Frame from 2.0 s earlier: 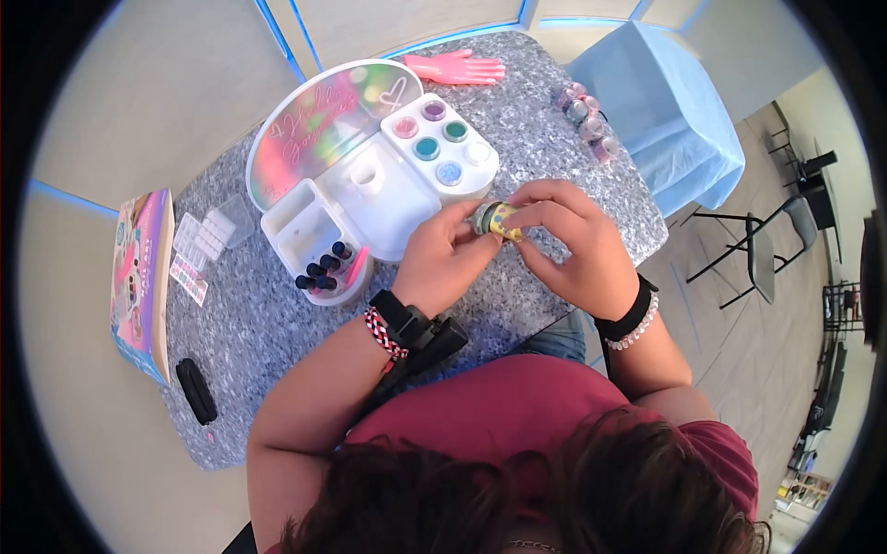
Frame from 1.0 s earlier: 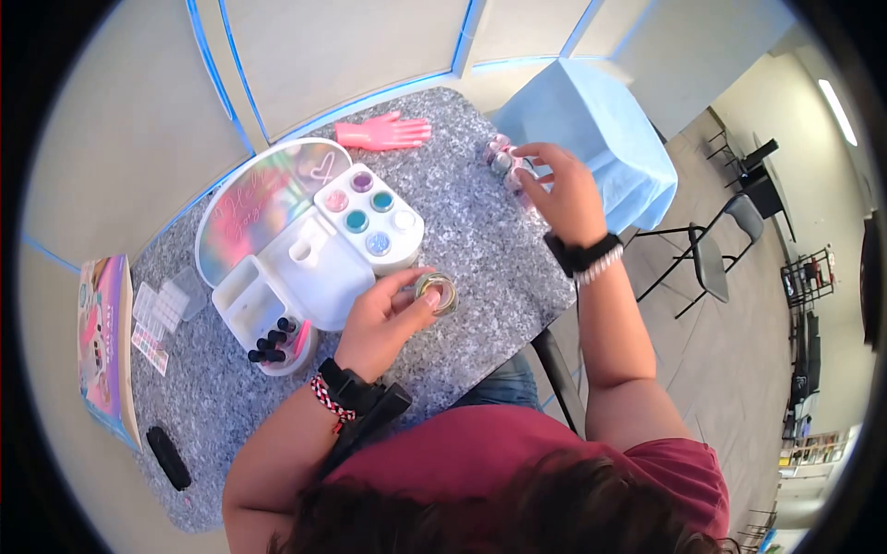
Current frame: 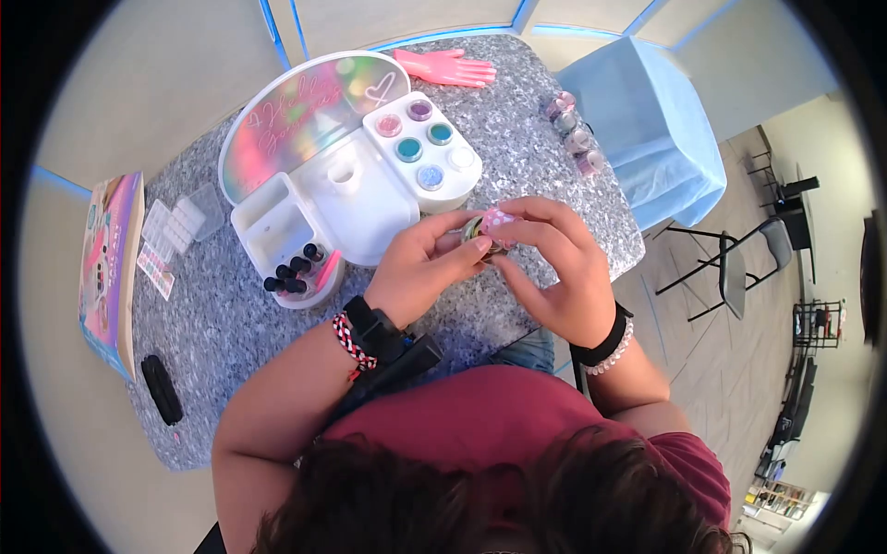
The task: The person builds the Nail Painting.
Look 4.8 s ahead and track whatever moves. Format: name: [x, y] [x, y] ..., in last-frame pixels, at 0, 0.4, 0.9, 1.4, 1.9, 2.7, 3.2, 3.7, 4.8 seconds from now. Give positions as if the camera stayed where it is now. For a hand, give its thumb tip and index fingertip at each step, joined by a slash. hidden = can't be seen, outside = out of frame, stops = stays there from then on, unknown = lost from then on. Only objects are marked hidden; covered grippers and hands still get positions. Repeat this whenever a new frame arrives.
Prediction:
green patterned nail foil roll: [478, 234] [480, 237] [485, 231] [485, 237] [470, 231] [480, 249] [460, 250] [461, 241] [461, 241]
pink dotted nail foil roll: [498, 222] [495, 239] [490, 237] [486, 236] [489, 242] [493, 251] [478, 246] [462, 241] [462, 241]
pink nail foil roll with yellow motifs: [564, 101] [564, 101] [564, 101] [566, 99] [489, 229] [514, 233] [507, 240] [497, 246] [499, 309]
left hand: [480, 237]/[483, 212] [479, 242]/[482, 217] [478, 235]/[478, 216] [484, 246]/[483, 206] [482, 249]/[484, 203] [485, 258]/[486, 225] [481, 267]/[479, 219] [495, 278]/[499, 213] [500, 309]/[482, 285]
right hand: [515, 247]/[503, 225] [517, 251]/[504, 230] [504, 251]/[490, 216] [580, 99]/[559, 93] [506, 242]/[495, 224] [523, 244]/[513, 224] [515, 249]/[516, 226] [516, 242]/[515, 230] [482, 290]/[491, 283]

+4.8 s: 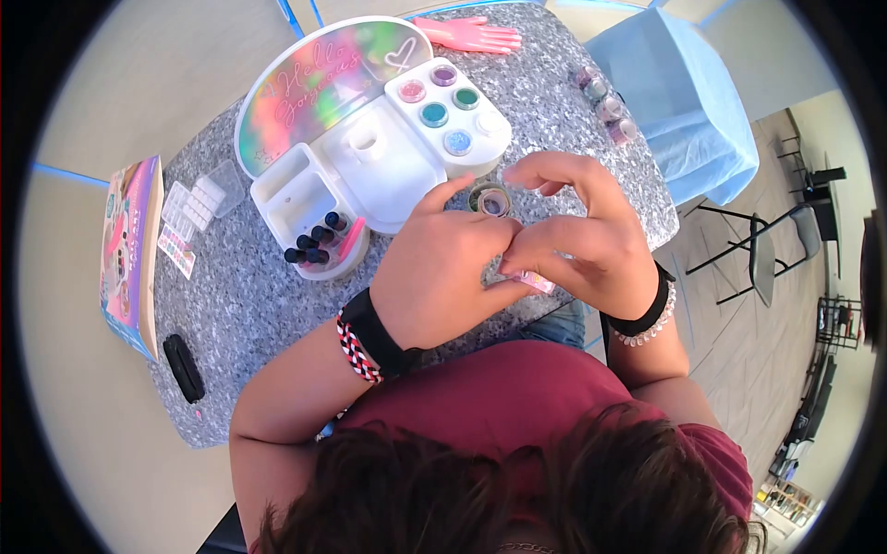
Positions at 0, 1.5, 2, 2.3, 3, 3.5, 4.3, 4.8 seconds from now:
green patterned nail foil roll: [489, 202] [489, 202] [480, 207] [480, 220] [503, 222] [273, 202] [290, 220] [290, 220]
pink nail foil roll with yellow motifs: [531, 278] [490, 216] [489, 203] hidden hidden hidden hidden hidden
purple and white patterned nail foil roll: [622, 132] [622, 132] [622, 132] [622, 132] [622, 132] [622, 132] [631, 131] [530, 182]
left hand: [532, 279]/[513, 253] [516, 240]/[502, 201] [483, 224]/[471, 187] [472, 229]/[477, 207] [479, 229]/[505, 196] [273, 221]/[265, 176] [256, 215]/[305, 165] [510, 221]/[500, 172]
right hand: [513, 257]/[523, 250] [534, 234]/[510, 199] [504, 206]/[507, 191] [498, 210]/[497, 198] [513, 229]/[516, 159] [596, 179]/[600, 124] [630, 139]/[650, 108] [547, 208]/[559, 169]

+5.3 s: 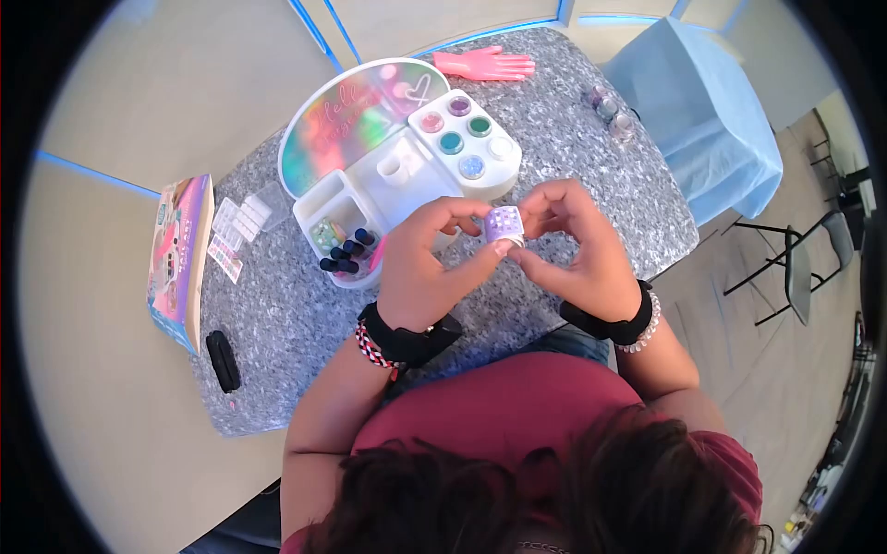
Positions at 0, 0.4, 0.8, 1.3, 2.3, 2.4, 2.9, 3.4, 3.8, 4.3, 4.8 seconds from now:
purple and white patterned nail foil roll: [503, 226] [508, 229] [498, 223] [491, 214] [485, 221] [485, 219] [493, 219] [490, 228] [466, 228] [461, 219] [455, 218]
pale silvery nail foil roll: [622, 125] [622, 125] [622, 125] [617, 132] [491, 221] [483, 219] hidden hidden hidden hidden hidden
left hand: [495, 242]/[487, 212] [499, 252]/[491, 221] [486, 234]/[477, 201] [472, 221]/[449, 177] [480, 229]/[479, 194] [484, 233]/[476, 192] [493, 242]/[473, 184] [486, 248]/[456, 176] [456, 231]/[421, 169] [446, 222]/[422, 167] [454, 224]/[428, 172]
right hand: [516, 253]/[529, 203] [526, 243]/[540, 186] [546, 220]/[552, 168] [610, 138]/[614, 118] [504, 235]/[489, 194] [500, 237]/[490, 187] [502, 227]/[518, 162] [498, 231]/[520, 167] [481, 255]/[495, 198] [472, 246]/[489, 199] [473, 237]/[502, 182]

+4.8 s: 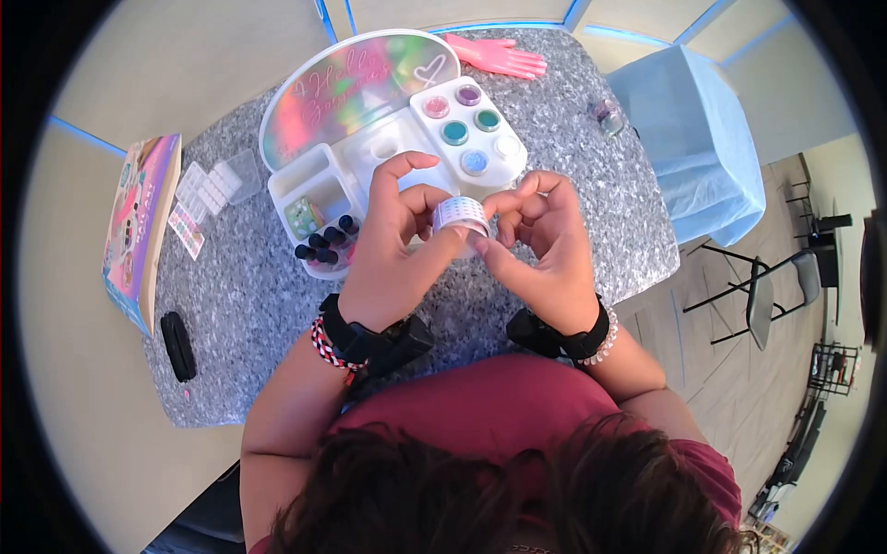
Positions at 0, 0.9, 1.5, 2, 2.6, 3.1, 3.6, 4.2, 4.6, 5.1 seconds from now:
purple and white patterned nail foil roll: [460, 219] [469, 207] [466, 204] [467, 203] [473, 213] [486, 247] [460, 246] stops
light blue nail foil roll: [611, 122] [620, 117] [488, 210] [476, 207] hidden hidden hidden hidden hidden hidden
lilac nail foil roll with hearts: [603, 108] [603, 108] [603, 108] [603, 108] [603, 108] [567, 142] [510, 230] [490, 235] [500, 236] [490, 249]
left hand: [456, 224]/[434, 162] [457, 208]/[429, 166] [448, 200]/[428, 167] [450, 202]/[426, 166] [460, 213]/[431, 167] [483, 256]/[470, 210] [492, 256]/[489, 198] [475, 244]/[477, 212] [473, 259]/[469, 219] [478, 261]/[481, 221]
right hand: [477, 242]/[516, 187] [604, 111]/[632, 91] [505, 230]/[492, 198] [494, 227]/[474, 197] [610, 94]/[616, 70] [575, 148]/[571, 130] [529, 230]/[520, 195] [499, 237]/[509, 193] [542, 217]/[541, 181] [512, 221]/[467, 192]

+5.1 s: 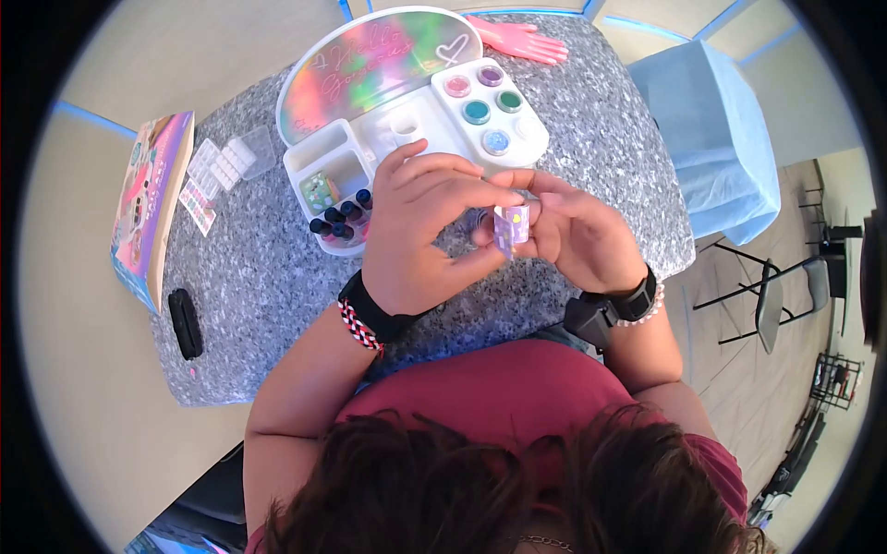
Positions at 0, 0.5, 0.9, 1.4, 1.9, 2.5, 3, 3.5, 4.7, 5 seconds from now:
purple and white patterned nail foil roll: [477, 222] [477, 222] [477, 222] [483, 227] [492, 225] [374, 172] [332, 172] [344, 169] [343, 181] [343, 181]
lilac nail foil roll with hearts: [511, 227] [512, 207] [504, 219] [488, 226] hidden hidden hidden hidden hidden hidden
clear tray of white false nails: [205, 166] [205, 166] [205, 166] [205, 166] [205, 166] [205, 166] [205, 166] [205, 166] [175, 181] [176, 154]
left hand: [499, 239]/[504, 197] [490, 221]/[495, 188] [459, 197]/[453, 137] [420, 200]/[462, 151] [434, 197]/[468, 159] [371, 196]/[374, 140] [319, 187]/[334, 148] [348, 185]/[341, 150] [195, 210]/[161, 143] [214, 195]/[155, 106]
right hand: [536, 199]/[490, 169] [516, 205]/[486, 172] [519, 219]/[507, 197] [510, 237]/[483, 211] [509, 246]/[500, 228] [505, 204]/[483, 165] [515, 165]/[497, 150] [528, 161]/[510, 143] [577, 91]/[552, 84] [350, 86]/[330, 48]

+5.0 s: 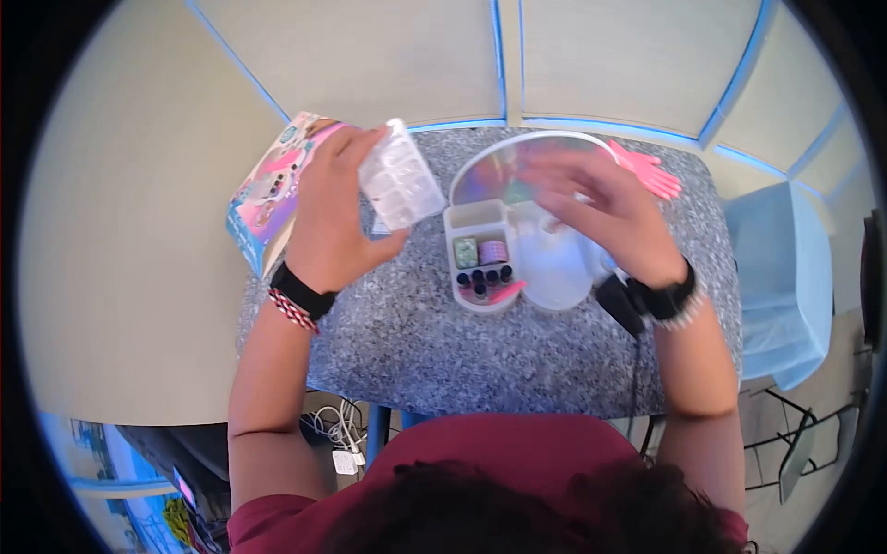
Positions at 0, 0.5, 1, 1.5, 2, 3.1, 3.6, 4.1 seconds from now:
clear tray of white false nails: [399, 177] [468, 174] [473, 194] [474, 178] stops
clear tray of pale pink false nails: [394, 197] [394, 197] [391, 226] [423, 202] [468, 207] hidden hidden hidden
clear plastic case: [421, 194] [421, 194] [421, 194] [421, 194] [421, 194] [447, 201] stops
left hand: [395, 218]/[384, 126] [406, 221]/[386, 162] [390, 246]/[387, 204] [414, 216]/[404, 207] [423, 207]/[410, 171] [447, 232]/[426, 164] stops
right hand: [545, 196]/[533, 158] [491, 176]/[486, 139] [496, 181]/[501, 171] [463, 205]/[473, 201] [490, 208]/[496, 199] [481, 206]/[484, 201] [478, 201]/[476, 193] [483, 196]/[485, 191]

